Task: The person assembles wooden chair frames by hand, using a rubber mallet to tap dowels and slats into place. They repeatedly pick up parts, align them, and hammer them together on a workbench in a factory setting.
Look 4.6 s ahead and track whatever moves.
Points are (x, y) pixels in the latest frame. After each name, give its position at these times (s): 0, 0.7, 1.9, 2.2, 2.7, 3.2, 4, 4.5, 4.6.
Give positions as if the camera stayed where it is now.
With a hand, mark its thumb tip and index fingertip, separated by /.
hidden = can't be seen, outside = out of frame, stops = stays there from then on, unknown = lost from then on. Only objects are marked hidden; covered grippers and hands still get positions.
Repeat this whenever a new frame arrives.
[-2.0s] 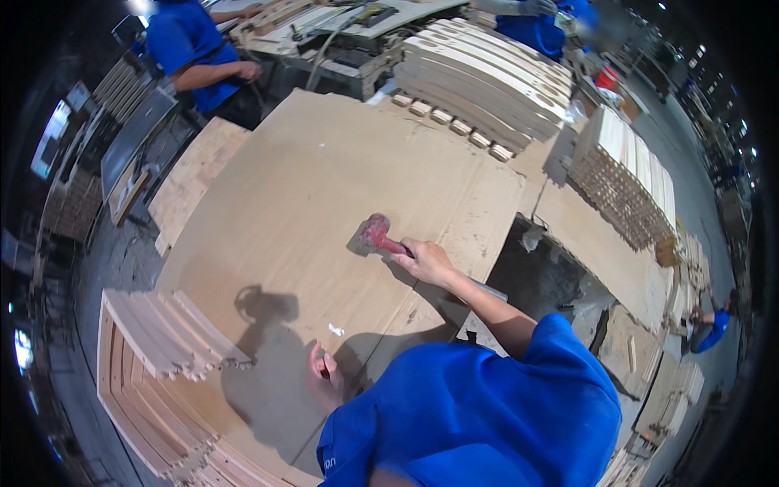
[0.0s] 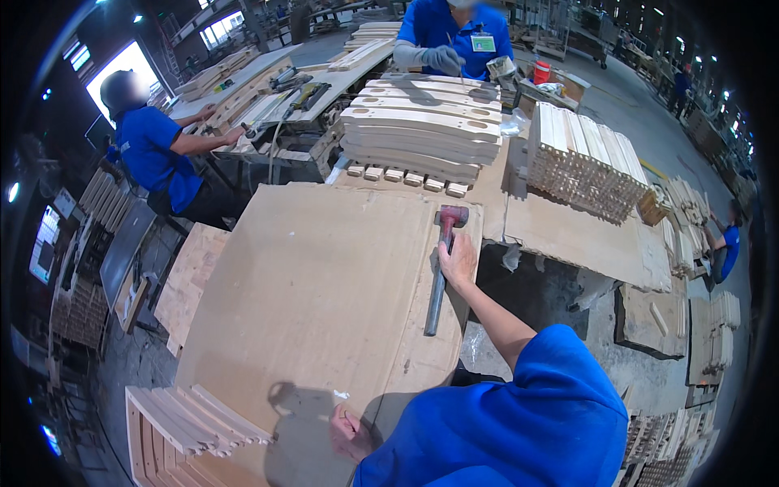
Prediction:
left hand: (348, 415)/(338, 409) (243, 441)/(235, 436) (207, 460)/(201, 444) (199, 476)/(197, 460) (307, 406)/(319, 412) (328, 397)/(333, 404) stops

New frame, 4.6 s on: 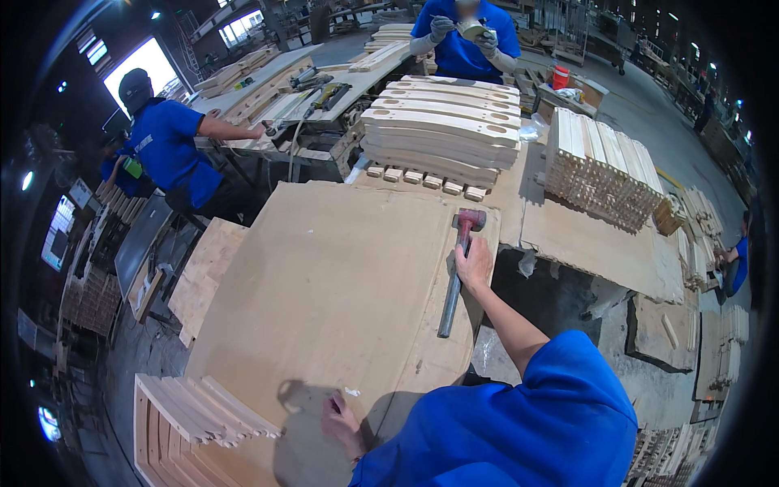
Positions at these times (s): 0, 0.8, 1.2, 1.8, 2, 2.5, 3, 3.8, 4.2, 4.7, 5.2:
red-headed rubber mallet: (459, 262) (460, 261) (461, 259) (461, 259) (461, 259) (461, 259) (461, 259) (461, 259) (461, 260) (482, 261) (484, 261)
straight wooden post: hidden hidden hidden (559, 129) (592, 119) (350, 318) (341, 384) (304, 396) (307, 372) stops
straight wooden post: hidden hidden hidden (570, 132) (600, 113) (349, 304) (348, 366) (322, 403) (320, 375) stops
short curved wooden rail: hidden hidden hidden hidden hidden outside outside (237, 403) (252, 351) (254, 349) (255, 336)
left hand: (337, 395)/(338, 402) (335, 395)/(337, 403) (327, 397)/(328, 398) (348, 399)/(343, 399) (359, 404)/(351, 401) outside outside (245, 390)/(227, 397) (253, 337)/(234, 343) (261, 338)/(239, 344) (268, 324)/(239, 333)
right hand: (459, 245)/(470, 236) (459, 246)/(471, 242) (528, 175)/(550, 163) (551, 139)/(580, 130) (584, 124)/(586, 119) (365, 324)/(351, 284) (398, 352)/(375, 319) (355, 389)/(325, 383) (456, 256)/(464, 230) (471, 242)/(468, 235) (472, 242)/(470, 238)

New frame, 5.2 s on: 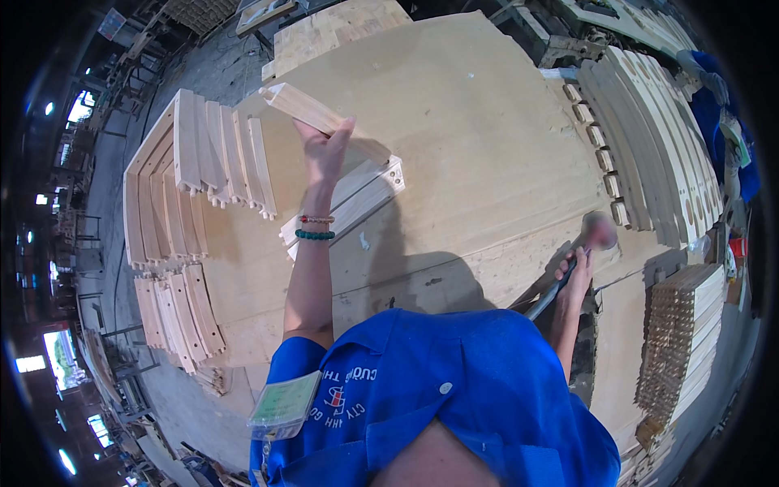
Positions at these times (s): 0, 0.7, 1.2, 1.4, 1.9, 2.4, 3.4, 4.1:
red-headed rubber mallet: (568, 270) (569, 270) (547, 192) (561, 53) outside (436, 133) (549, 198) (548, 217)
straight wooden post: (348, 190) (348, 190) (348, 190) (348, 190) (348, 190) (319, 194) (245, 166) (229, 201)
short curved wooden rail: (326, 122) (327, 111) (349, 114) (345, 116) (352, 119) (376, 131) (330, 154) (322, 167)
left hand: (350, 120)/(315, 106) (337, 99)/(308, 100) (377, 119)/(341, 102) (377, 121)/(343, 104) (389, 131)/(356, 110) (408, 139)/(375, 100) (249, 209)/(231, 176) (248, 220)/(237, 203)
right hand: (580, 248)/(582, 242) (579, 247)/(580, 244) (542, 182)/(527, 169) outside outside (400, 82)/(400, 103) (534, 188)/(529, 179) (533, 207)/(527, 203)

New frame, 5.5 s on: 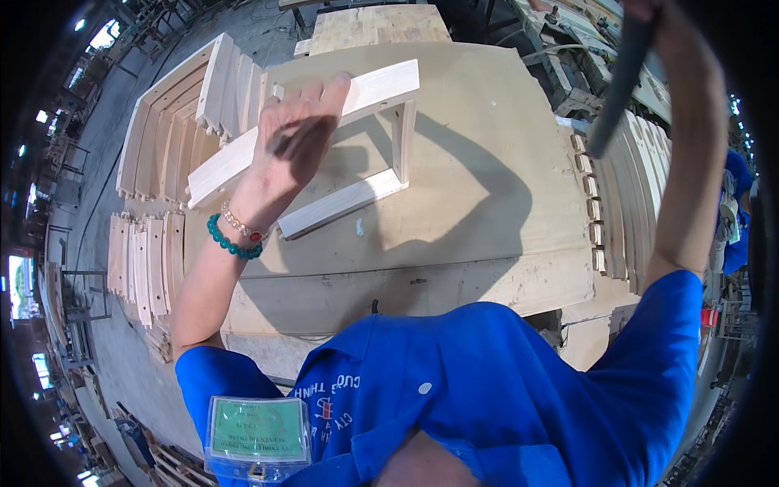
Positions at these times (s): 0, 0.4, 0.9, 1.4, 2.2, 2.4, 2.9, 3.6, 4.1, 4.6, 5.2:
red-headed rubber mallet: (639, 30) (528, 179) (510, 259) (496, 250) (510, 234) stops
straight wooden post: (304, 129) (227, 155) (185, 293) (190, 246) hidden hidden hidden hidden hidden hidden (195, 289)
straight wooden post: (343, 203) (330, 217) (302, 274) (280, 251) (298, 240) stops
short curved wooden rail: (403, 140) (334, 114) (227, 225) (236, 210) (243, 206) stops
long curved slat with oval recesses: (639, 196) (639, 196) (639, 196) (639, 196) (639, 196) (637, 189) (625, 208) (437, 115) (431, 93) stops
long curved slat with oval recesses: (655, 195) (655, 195) (655, 195) (655, 195) (655, 195) (653, 190) (650, 210) (437, 87) (434, 73) stops
long curved slat with oval recesses: (668, 194) (668, 194) (668, 194) (668, 194) (668, 194) (668, 194) (668, 194) (668, 194) (668, 194) (653, 200) (580, 200)
long curved slat with oval recesses: (677, 194) (677, 194) (677, 194) (677, 194) (677, 194) (677, 194) (677, 194) (677, 194) (677, 194) (671, 204) (604, 172)
left hand: (320, 118)/(336, 87) (240, 146)/(231, 110) (191, 274)/(194, 272) (218, 236)/(202, 222) (420, 186)/(417, 169) (536, 206)/(538, 195) (637, 207)/(635, 226) (489, 119)/(516, 134) (493, 117)/(515, 122) (616, 190)/(618, 211) (588, 187)/(599, 190)
right hand: outside (526, 156)/(523, 185) (507, 249)/(505, 266) (477, 233)/(487, 234) (635, 245)/(650, 238) (654, 250)/(665, 254) (639, 283)/(652, 284) (505, 130)/(510, 113) (658, 195)/(666, 187) (660, 260)/(668, 269) (638, 288)/(656, 267)

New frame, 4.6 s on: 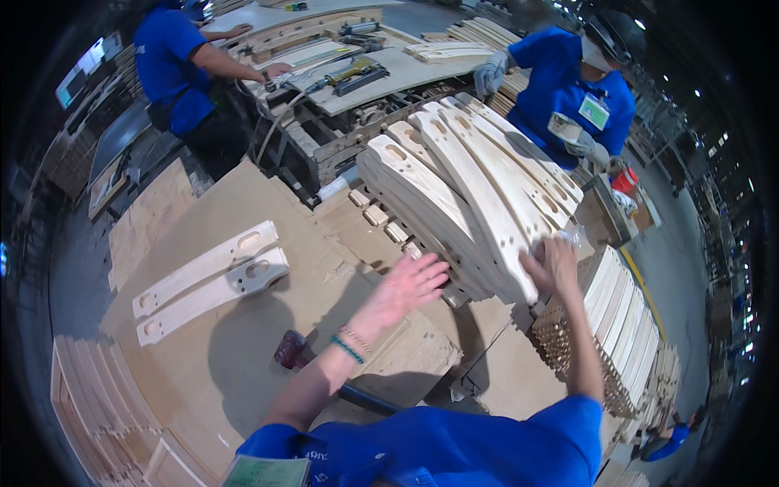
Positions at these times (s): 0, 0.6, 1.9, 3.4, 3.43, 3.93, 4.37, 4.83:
red-headed rubber mallet: (335, 384) (335, 384) (335, 384) (355, 381) (354, 381) (284, 221) (206, 165) (107, 215)
straight wooden post: hidden outside outside (116, 245) (115, 244) (119, 247) stops
straight wooden post: (189, 463) (189, 463) (189, 463) (205, 179) (208, 179) (213, 179) (207, 178) (203, 181)
short curved wooden rail: (156, 463) (156, 463) (156, 463) (152, 142) (153, 141) (157, 152) (159, 147) (153, 152)
long curved slat with oval recesses: (478, 201) (352, 331) (239, 329) stops
long curved slat with oval recesses: (504, 185) (361, 276) (229, 293) stops
left hand: (409, 253)/(437, 258) (336, 328)/(364, 304) outside (124, 238)/(121, 235) (123, 238)/(120, 235) (126, 243)/(123, 238) stops
right hand: (528, 259)/(547, 255) (483, 369)/(497, 328) (319, 248)/(336, 232) (350, 388)/(355, 390) (350, 389)/(354, 390) (279, 238)/(295, 230) (195, 152)/(216, 162) (106, 206)/(132, 210)

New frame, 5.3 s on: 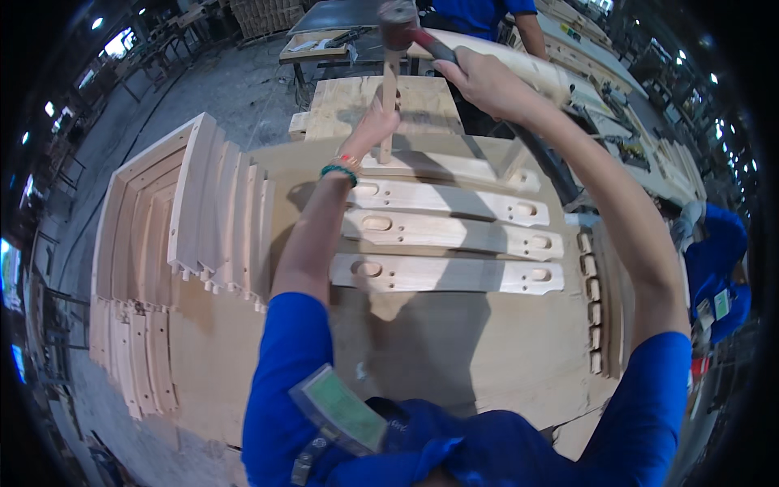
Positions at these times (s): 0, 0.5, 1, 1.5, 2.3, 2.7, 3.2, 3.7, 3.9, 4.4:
red-headed rubber mallet: (463, 63) (561, 89) (441, 99) (553, 302) (541, 308) (532, 332) (552, 358) (565, 366) (608, 323) (633, 207)
straight wooden post: (388, 100) (370, 97) (367, 111) (359, 85) (365, 100) (365, 100) (365, 100) (365, 100) hidden hidden
straight wooden post: (527, 140) (518, 126) (516, 116) (476, 87) (463, 105) (463, 105) (463, 105) (463, 105) (463, 105) hidden
short curved wooden rail: (489, 54) (462, 50) (460, 50) (416, 31) (406, 78) (406, 78) (406, 78) (406, 78) hidden hidden
long curved slat with oval recesses: (444, 168) (444, 168) (423, 157) (426, 147) (421, 137) stops
U-shaped wooden frame: (158, 142) (158, 142) (158, 142) (158, 142) (158, 142) (148, 125) (466, 31) (488, 65) (494, 77) (476, 76)
left hand: (395, 116)/(392, 99) (382, 114)/(379, 95) (376, 119)/(372, 101) (359, 92)/(352, 76) (120, 161)/(101, 135) (98, 217)/(97, 223) (374, 123)/(362, 114) (407, 134)/(403, 125) (409, 140)/(405, 129) (397, 145)/(391, 133)
right hand: (431, 48)/(446, 55) (554, 74)/(551, 108) (412, 91)/(438, 116) (549, 297)/(548, 315) (543, 322)/(538, 337) (534, 341)/(531, 352) (559, 367)/(557, 376) (573, 370)/(565, 379) (621, 329)/(609, 332) (645, 191)/(630, 209)

